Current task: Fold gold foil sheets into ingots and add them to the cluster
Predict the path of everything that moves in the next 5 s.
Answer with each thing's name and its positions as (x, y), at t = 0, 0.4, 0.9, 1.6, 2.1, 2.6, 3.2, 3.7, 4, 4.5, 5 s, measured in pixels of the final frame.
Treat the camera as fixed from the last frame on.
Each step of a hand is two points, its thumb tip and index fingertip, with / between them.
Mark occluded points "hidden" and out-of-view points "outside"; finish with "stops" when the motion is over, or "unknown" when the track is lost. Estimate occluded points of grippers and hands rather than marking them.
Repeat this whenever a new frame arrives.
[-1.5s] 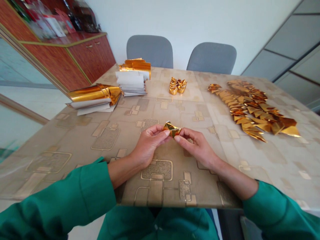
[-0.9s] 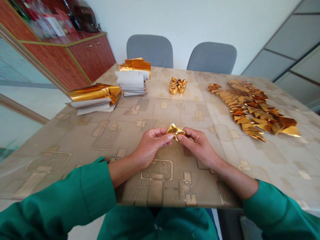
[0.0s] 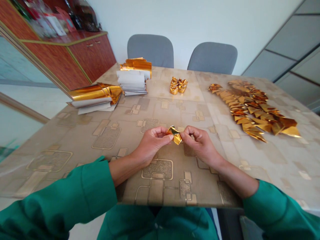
gold foil ingot: (175, 135) (175, 137) (175, 134) (175, 134) (174, 134) (174, 133) (180, 128) (178, 133) (178, 132) (177, 132) (179, 135)
left hand: (176, 137)/(172, 136) (177, 139)/(174, 139) (175, 135)/(171, 135) (175, 136)/(169, 134) (176, 137)/(170, 139) (177, 137)/(171, 137) (174, 131)/(173, 129) (176, 133)/(173, 136) (176, 136)/(172, 135) (175, 134)/(170, 134) (176, 135)/(173, 135)
right hand: (181, 132)/(189, 143) (178, 138)/(184, 146) (178, 137)/(184, 145) (180, 136)/(185, 141) (179, 134)/(183, 140) (178, 136)/(183, 140) (183, 133)/(189, 137) (178, 139)/(183, 140) (179, 138)/(183, 140) (176, 138)/(181, 141) (174, 140)/(180, 142)

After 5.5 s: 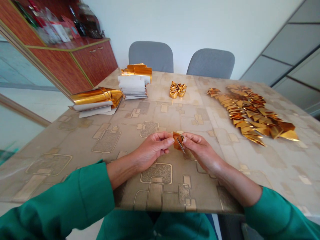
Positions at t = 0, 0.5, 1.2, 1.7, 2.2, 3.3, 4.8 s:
gold foil ingot: (178, 141) (180, 149) (181, 150) (178, 151) (176, 147) (175, 148) (176, 145)
left hand: (177, 141)/(174, 141) (177, 145)/(176, 148) (177, 147)/(173, 149) (177, 147)/(180, 137) (179, 148)/(173, 142) (177, 147)/(173, 140) (174, 142)/(173, 139)
right hand: (181, 138)/(181, 147) (184, 144)/(186, 148) (184, 144)/(184, 149) (181, 144)/(179, 147) (180, 142)/(185, 148) stops

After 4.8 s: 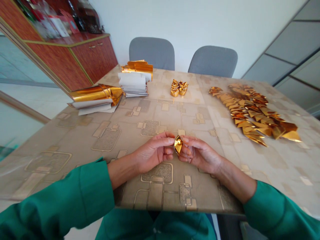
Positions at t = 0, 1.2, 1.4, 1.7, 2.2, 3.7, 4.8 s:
left hand: (176, 142)/(174, 139) (175, 137)/(176, 136) (177, 141)/(175, 135) (179, 148)/(178, 143) (176, 139)/(174, 131) (177, 141)/(177, 139) (178, 143)/(175, 139)
right hand: (182, 139)/(186, 147) (182, 138)/(183, 143) (182, 140)/(183, 143) (183, 135)/(181, 145) (182, 141)/(181, 145) (182, 141)/(179, 145) (180, 143)/(178, 147)

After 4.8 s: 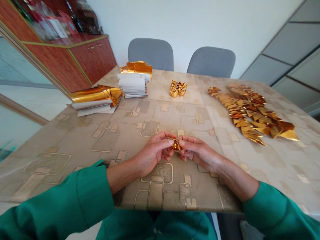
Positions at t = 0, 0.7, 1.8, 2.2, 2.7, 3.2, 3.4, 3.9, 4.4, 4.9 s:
gold foil ingot: (175, 145) (180, 137) (178, 141) (179, 144) (176, 144) (177, 149) (176, 150) (177, 148) (186, 171) (182, 164)
left hand: (177, 143)/(174, 139) (176, 141)/(177, 135) (179, 147)/(182, 134) (180, 150)/(183, 139) (177, 143)/(180, 139) (180, 148)/(180, 142) (180, 149)/(179, 142) (179, 145)/(178, 142) (182, 149)/(179, 145) (174, 142)/(174, 138)
right hand: (179, 143)/(178, 146) (185, 140)/(181, 141) (185, 138)/(182, 146) (186, 145)/(181, 150) (183, 143)/(180, 150) (183, 141)/(183, 151) (181, 142)/(182, 151) (181, 141)/(187, 151) (184, 133)/(186, 143) (181, 168)/(174, 159)

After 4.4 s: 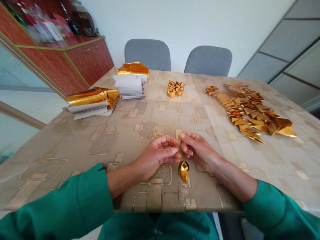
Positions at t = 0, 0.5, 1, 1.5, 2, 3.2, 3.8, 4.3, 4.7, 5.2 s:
gold foil ingot: (184, 171) (181, 163) (178, 136) (170, 139) (173, 145) (170, 140) (168, 138) (170, 130) (186, 99) (180, 93)
left hand: (180, 149)/(177, 145) (172, 142)/(172, 138) (175, 140)/(173, 137) (172, 137)/(171, 129) (175, 143)/(178, 136) (173, 139)/(176, 133) (169, 135)/(171, 131) (170, 132)/(164, 131) (168, 137)/(168, 132) (168, 140)/(169, 134)
right hand: (181, 132)/(184, 142) (180, 168)/(173, 159) (172, 138)/(180, 137) (179, 134)/(174, 141) (179, 138)/(183, 146) (176, 135)/(178, 145) (175, 135)/(173, 137) (172, 133)/(171, 129) (187, 102)/(186, 100) (183, 96)/(183, 93)

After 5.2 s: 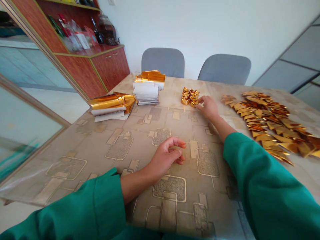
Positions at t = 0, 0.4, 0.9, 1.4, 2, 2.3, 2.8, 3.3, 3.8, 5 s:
gold foil sheet with white back: (110, 100) (110, 100) (110, 100) (111, 101) (114, 100) (175, 134) (196, 150) (198, 158) (189, 151) (188, 148)
left hand: (184, 152)/(185, 146) (184, 152)/(185, 147) (172, 131)/(176, 132) (107, 108)/(100, 113) (112, 105)/(109, 105) (166, 131)/(171, 129) (182, 152)/(189, 136) (182, 161)/(189, 161) (184, 164)/(190, 164) (178, 149)/(180, 148)
right hand: (197, 105)/(197, 102) (196, 105)/(196, 100) (204, 117)/(202, 118) (199, 146)/(199, 145) (197, 149)/(195, 146) (207, 141)/(194, 130) (203, 143)/(205, 125) (201, 150)/(200, 130) (198, 178)/(193, 162) (202, 146)/(205, 150)

